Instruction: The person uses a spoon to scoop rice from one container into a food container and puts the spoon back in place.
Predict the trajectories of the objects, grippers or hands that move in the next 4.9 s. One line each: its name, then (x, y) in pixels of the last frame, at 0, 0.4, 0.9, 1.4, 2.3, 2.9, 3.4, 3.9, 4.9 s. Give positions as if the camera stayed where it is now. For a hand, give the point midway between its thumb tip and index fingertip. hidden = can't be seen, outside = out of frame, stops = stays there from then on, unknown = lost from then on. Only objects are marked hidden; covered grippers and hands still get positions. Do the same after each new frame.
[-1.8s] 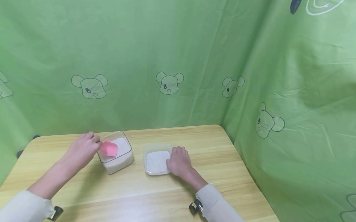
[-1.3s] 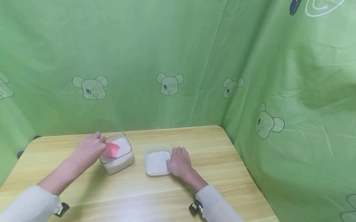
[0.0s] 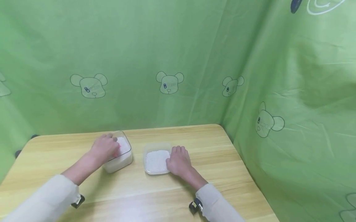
pink plastic scoop: (118, 152) (117, 152) (115, 151) (114, 150) (115, 150) (115, 150) (114, 148) (113, 147) (123, 143)
left hand: (123, 151) (124, 152) (125, 154) (124, 153) (120, 148) (117, 150) (113, 149) (112, 148) (122, 144)

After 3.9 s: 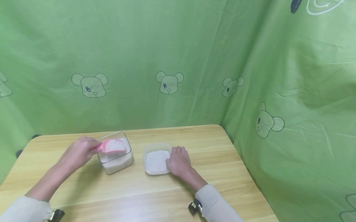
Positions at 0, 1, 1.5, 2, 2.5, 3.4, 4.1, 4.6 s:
pink plastic scoop: (112, 146) (123, 143) (131, 143) (135, 142) (138, 143) (141, 144) (149, 149) (154, 150)
left hand: (112, 147) (122, 143) (130, 144) (135, 142) (139, 142) (140, 143) (145, 146) (151, 144)

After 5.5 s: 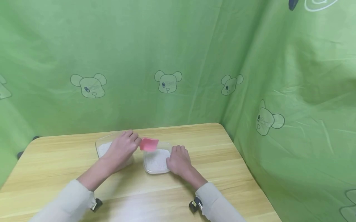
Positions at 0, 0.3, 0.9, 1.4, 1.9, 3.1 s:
pink plastic scoop: (148, 144) (141, 142) (127, 137) (118, 136) (110, 136) (109, 143)
left hand: (143, 142) (138, 139) (123, 136) (116, 135) (106, 133) (112, 143)

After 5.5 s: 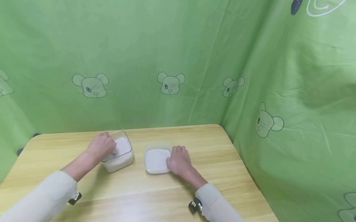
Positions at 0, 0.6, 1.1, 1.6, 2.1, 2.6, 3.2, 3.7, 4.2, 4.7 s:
pink plastic scoop: (112, 152) (113, 152) (114, 151) (115, 148) (115, 146) (116, 146) (115, 145) (113, 143) (113, 141) (117, 138)
left hand: (122, 150) (122, 149) (123, 150) (124, 151) (115, 144) (118, 147) (117, 145) (114, 144) (113, 142) (117, 139)

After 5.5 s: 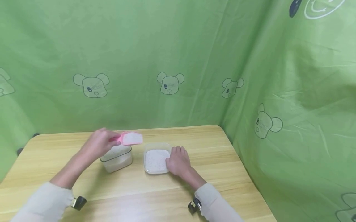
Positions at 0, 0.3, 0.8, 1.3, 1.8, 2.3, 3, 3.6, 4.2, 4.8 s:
pink plastic scoop: (130, 138) (135, 139) (140, 142) (144, 142) (147, 143) (148, 148) (146, 152) (144, 147) (142, 143) (134, 140)
left hand: (130, 139) (136, 140) (141, 142) (145, 142) (148, 142) (148, 146) (143, 148) (143, 142) (141, 139) (131, 136)

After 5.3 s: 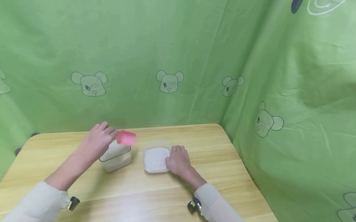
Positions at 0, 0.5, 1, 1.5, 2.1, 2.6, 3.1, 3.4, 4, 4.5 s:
pink plastic scoop: (126, 138) (117, 137) (112, 142) (114, 146) (118, 147) stops
left hand: (121, 134) (112, 133) (111, 139) (113, 141) (117, 144) (122, 148) (122, 150) stops

